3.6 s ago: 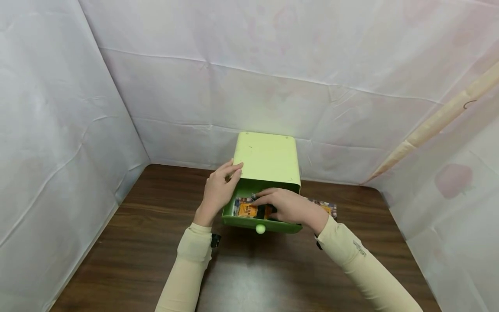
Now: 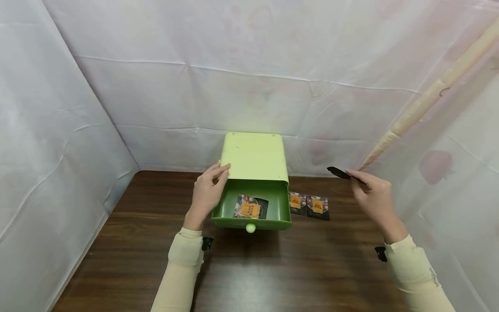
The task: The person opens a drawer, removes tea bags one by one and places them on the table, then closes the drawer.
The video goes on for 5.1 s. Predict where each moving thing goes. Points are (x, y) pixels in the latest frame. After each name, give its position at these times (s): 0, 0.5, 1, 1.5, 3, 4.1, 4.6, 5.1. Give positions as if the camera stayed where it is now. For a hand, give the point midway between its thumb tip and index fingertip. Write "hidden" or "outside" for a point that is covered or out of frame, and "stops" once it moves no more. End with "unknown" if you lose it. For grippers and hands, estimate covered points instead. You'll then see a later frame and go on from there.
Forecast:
black and orange tea bag: (341, 173) (349, 181) (349, 189) (343, 196) (339, 209) (338, 207) (337, 208) hidden
right hand: (350, 175) (357, 181) (357, 190) (350, 198) (341, 218) (341, 209) (336, 203) (323, 199)

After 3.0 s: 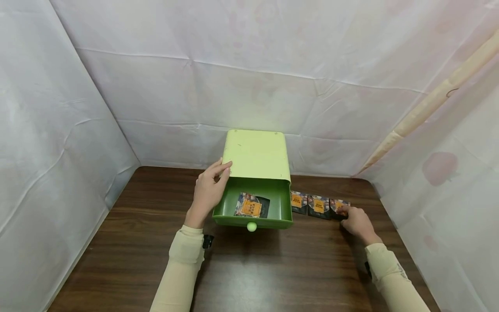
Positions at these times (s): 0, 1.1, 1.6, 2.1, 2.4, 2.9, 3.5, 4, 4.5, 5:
right hand: (342, 219) (343, 210) (337, 204) (325, 199) (320, 200) (310, 200) (290, 201) (277, 204) (270, 206) (262, 213)

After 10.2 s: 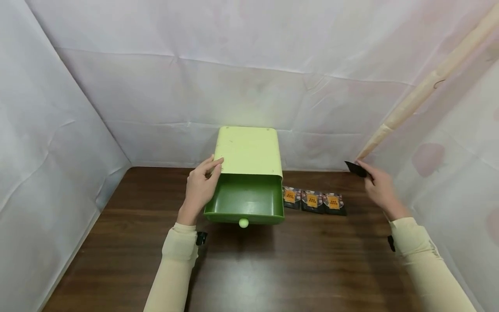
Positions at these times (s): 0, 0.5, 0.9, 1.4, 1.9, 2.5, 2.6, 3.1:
black and orange tea bag: (357, 170) (372, 186) (368, 192) (356, 202) (356, 207) (357, 209) (358, 210) (362, 215)
right hand: (364, 168) (380, 184) (375, 192) (361, 202) (354, 212) (356, 215) (356, 213) (344, 193)

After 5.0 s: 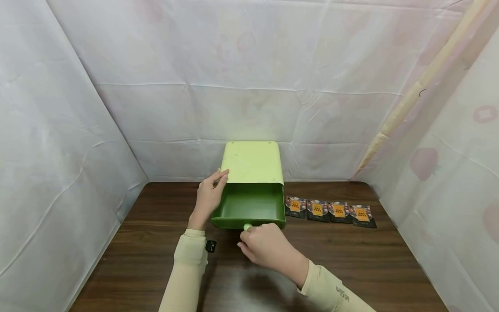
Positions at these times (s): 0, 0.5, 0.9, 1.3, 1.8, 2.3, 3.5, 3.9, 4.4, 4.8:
green drawer with round knob: (249, 214) (249, 215) (251, 213) (252, 202) (254, 193) (254, 190) stops
green drawer with round knob: hidden hidden hidden hidden (246, 207) (246, 207) (253, 205) (255, 210) (254, 216) (253, 220)
left hand: (225, 174) (225, 175) (224, 174) (224, 176) (232, 184) (231, 182) stops
right hand: (244, 250) (247, 245) (250, 237) (251, 222) (254, 209) (254, 206) (255, 217) (256, 224) (255, 233) (254, 238)

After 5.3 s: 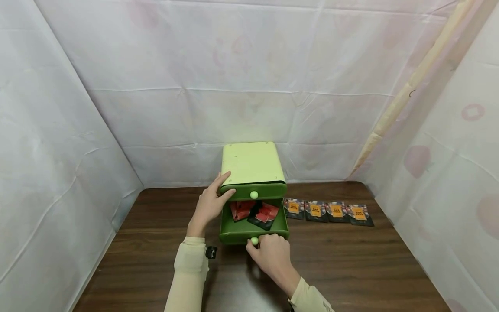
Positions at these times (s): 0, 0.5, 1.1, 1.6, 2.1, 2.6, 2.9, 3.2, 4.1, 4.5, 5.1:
red and black tea bag: (264, 215) (264, 215) (264, 215) (264, 215) (264, 215) (264, 215) (254, 215) (254, 215) (255, 214) (256, 218) (256, 218)
right hand: (255, 249) (255, 256) (252, 261) (257, 251) (250, 230) (247, 222) (248, 214) (247, 210) (248, 213) stops

